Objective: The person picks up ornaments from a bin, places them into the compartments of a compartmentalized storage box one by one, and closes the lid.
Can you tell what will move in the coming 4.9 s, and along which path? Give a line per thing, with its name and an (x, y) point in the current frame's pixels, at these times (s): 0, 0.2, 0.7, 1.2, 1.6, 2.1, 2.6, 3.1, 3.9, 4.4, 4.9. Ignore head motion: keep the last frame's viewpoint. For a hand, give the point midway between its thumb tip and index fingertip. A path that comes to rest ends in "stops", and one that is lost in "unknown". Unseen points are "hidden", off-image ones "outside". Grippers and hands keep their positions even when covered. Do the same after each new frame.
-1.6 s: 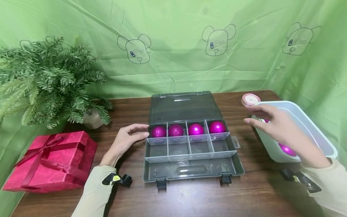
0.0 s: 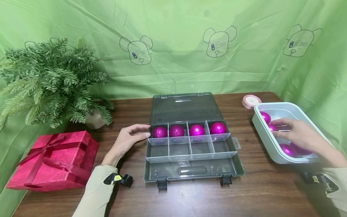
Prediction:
magenta ball ornament: (273, 128) (273, 128) (274, 129) (277, 127) (277, 114) (258, 108) (229, 111) (204, 118) (164, 142) (159, 147) (157, 150)
right hand: (272, 129) (273, 129) (275, 127) (281, 123) (284, 112) (264, 108) (233, 109) (206, 116) (163, 140) (158, 146) (171, 138)

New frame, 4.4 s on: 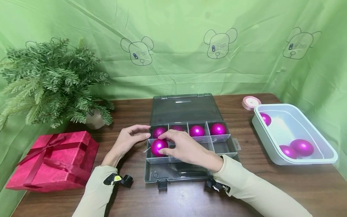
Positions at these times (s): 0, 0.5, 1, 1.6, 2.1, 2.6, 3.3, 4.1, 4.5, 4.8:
magenta ball ornament: (265, 119) (265, 119) (265, 119) (265, 119) (265, 119) (266, 119) (269, 124) (267, 111) (230, 116) (207, 126)
right hand: (158, 147) (172, 139) (221, 113) (267, 108) (269, 113) (266, 117) (269, 121) (269, 108) (234, 114) (209, 124)

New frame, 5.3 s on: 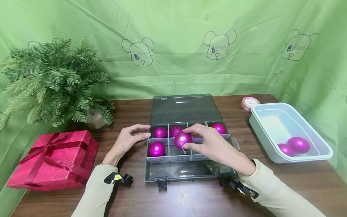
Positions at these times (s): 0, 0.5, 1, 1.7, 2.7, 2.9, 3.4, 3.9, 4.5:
magenta ball ornament: (183, 141) (181, 146) (178, 148) stops
magenta ball ornament: (286, 150) (286, 150) (286, 150) (286, 150) (286, 150) (286, 149) (286, 148) (286, 136) (273, 119)
right hand: (183, 140) (180, 145) (195, 136) (255, 117) (284, 143) (284, 146) (284, 148) (289, 133) (279, 116)

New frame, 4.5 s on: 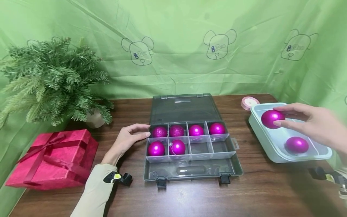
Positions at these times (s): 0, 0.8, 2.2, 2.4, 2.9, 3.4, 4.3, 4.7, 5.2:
magenta ball ornament: (273, 119) (220, 130) (199, 147) stops
magenta ball ornament: (297, 145) (297, 145) (297, 145) (297, 145) (297, 145) (297, 145) (296, 145) (296, 144) (290, 130)
right hand: (278, 116) (222, 128) (202, 144) (210, 139) (251, 121) (283, 121) (297, 142) (297, 145) (293, 130)

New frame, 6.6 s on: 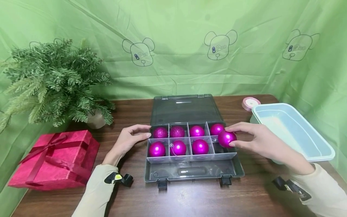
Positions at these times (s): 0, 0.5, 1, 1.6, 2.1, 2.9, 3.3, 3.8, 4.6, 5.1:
magenta ball ornament: (227, 139) (223, 143) (222, 145) stops
translucent gray storage box lid: (185, 109) (185, 109) (185, 109) (185, 109) (185, 109) (185, 109) (186, 109) (186, 109) (186, 104) (186, 100)
left hand: (148, 132) (148, 132) (148, 132) (148, 132) (147, 127) (148, 122) stops
right hand: (229, 138) (225, 143) (223, 145) (224, 138) (226, 117) (223, 114) stops

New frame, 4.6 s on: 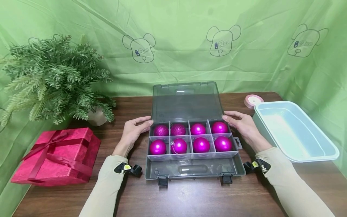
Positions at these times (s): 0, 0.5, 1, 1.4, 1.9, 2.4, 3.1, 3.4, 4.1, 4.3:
translucent gray storage box lid: (187, 102) (187, 97) (187, 95) (188, 94) (188, 93) (189, 94) (190, 99) (192, 103) (194, 119) (195, 123)
left hand: (150, 120) (150, 120) (149, 119) (149, 119) (149, 119) (149, 119) (148, 120) (148, 119) (142, 121) (144, 120)
right hand: (224, 114) (225, 113) (225, 113) (225, 113) (225, 113) (226, 113) (229, 112) (230, 113) (238, 117) (237, 117)

